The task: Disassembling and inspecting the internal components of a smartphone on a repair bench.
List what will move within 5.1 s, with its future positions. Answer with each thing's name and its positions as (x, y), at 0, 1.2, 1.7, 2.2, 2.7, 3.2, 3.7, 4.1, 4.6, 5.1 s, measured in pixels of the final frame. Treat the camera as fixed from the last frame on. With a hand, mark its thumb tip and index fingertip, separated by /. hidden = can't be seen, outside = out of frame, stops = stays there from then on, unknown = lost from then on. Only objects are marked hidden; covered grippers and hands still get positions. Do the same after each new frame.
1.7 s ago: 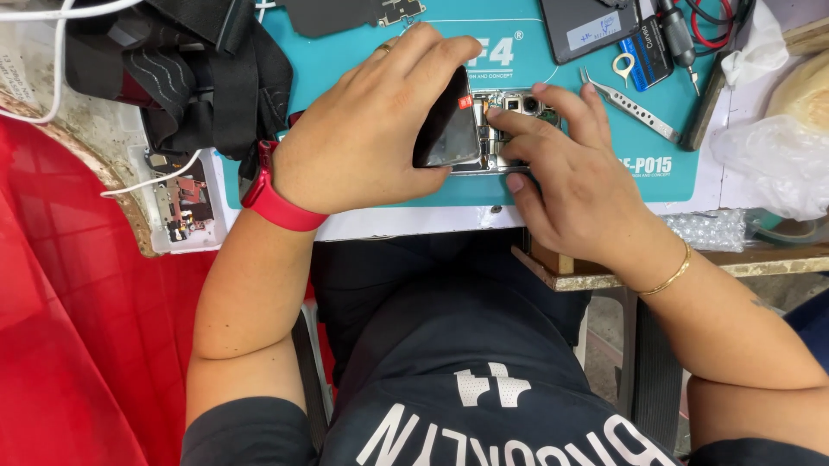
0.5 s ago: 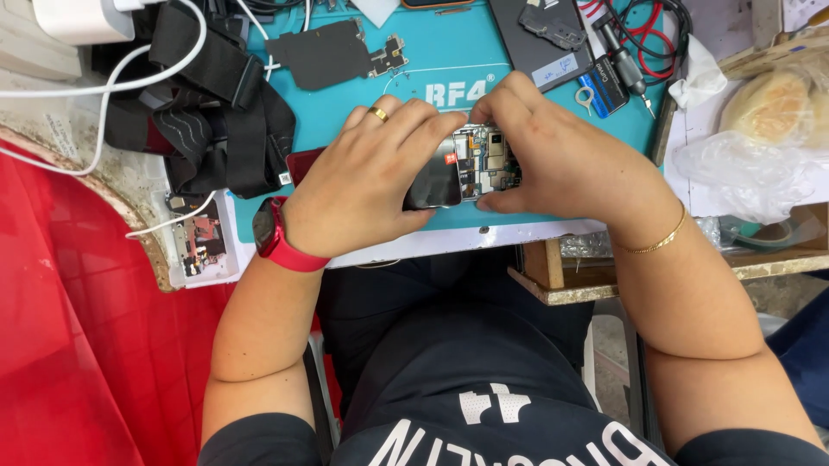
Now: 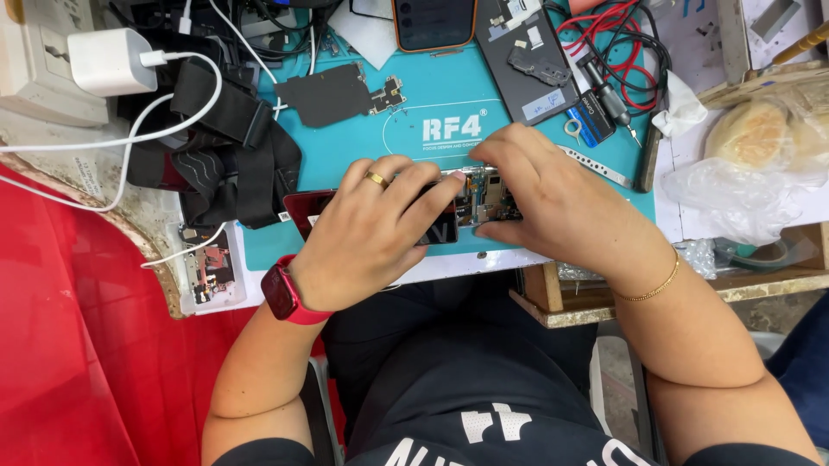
opened smartphone body with exposed circuit board: (484, 198) (492, 187) (504, 182) stops
left hand: (419, 227)/(454, 178) (416, 400)/(408, 346) (444, 313)/(438, 314) (449, 306)/(441, 298) stops

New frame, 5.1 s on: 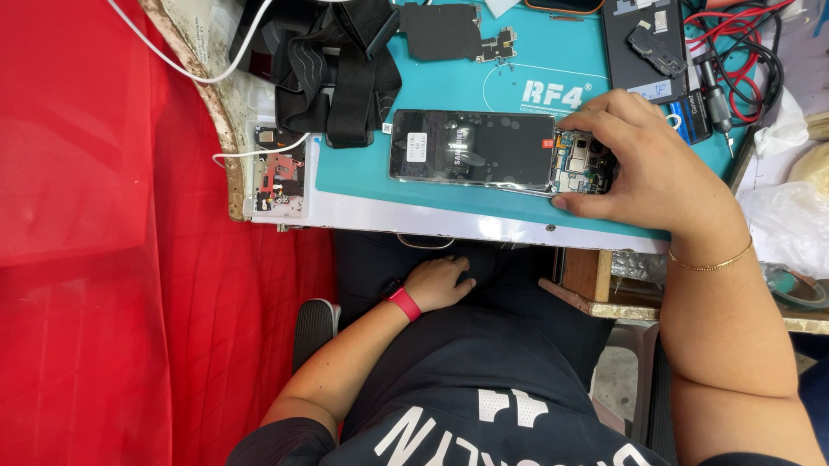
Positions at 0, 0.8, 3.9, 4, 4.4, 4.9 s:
right hand: (559, 205)/(560, 126) (713, 59)/(701, 69) unknown

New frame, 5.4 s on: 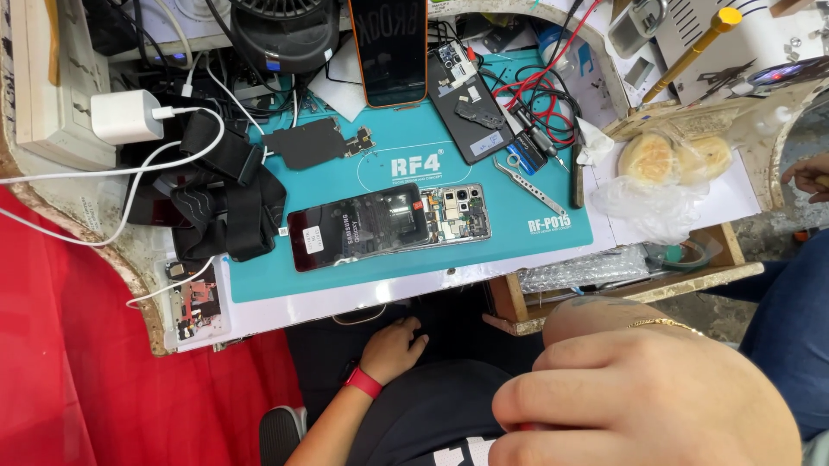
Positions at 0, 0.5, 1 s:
right hand: (543, 463)/(510, 454) (529, 455)/(503, 448) (518, 451)/(493, 444)

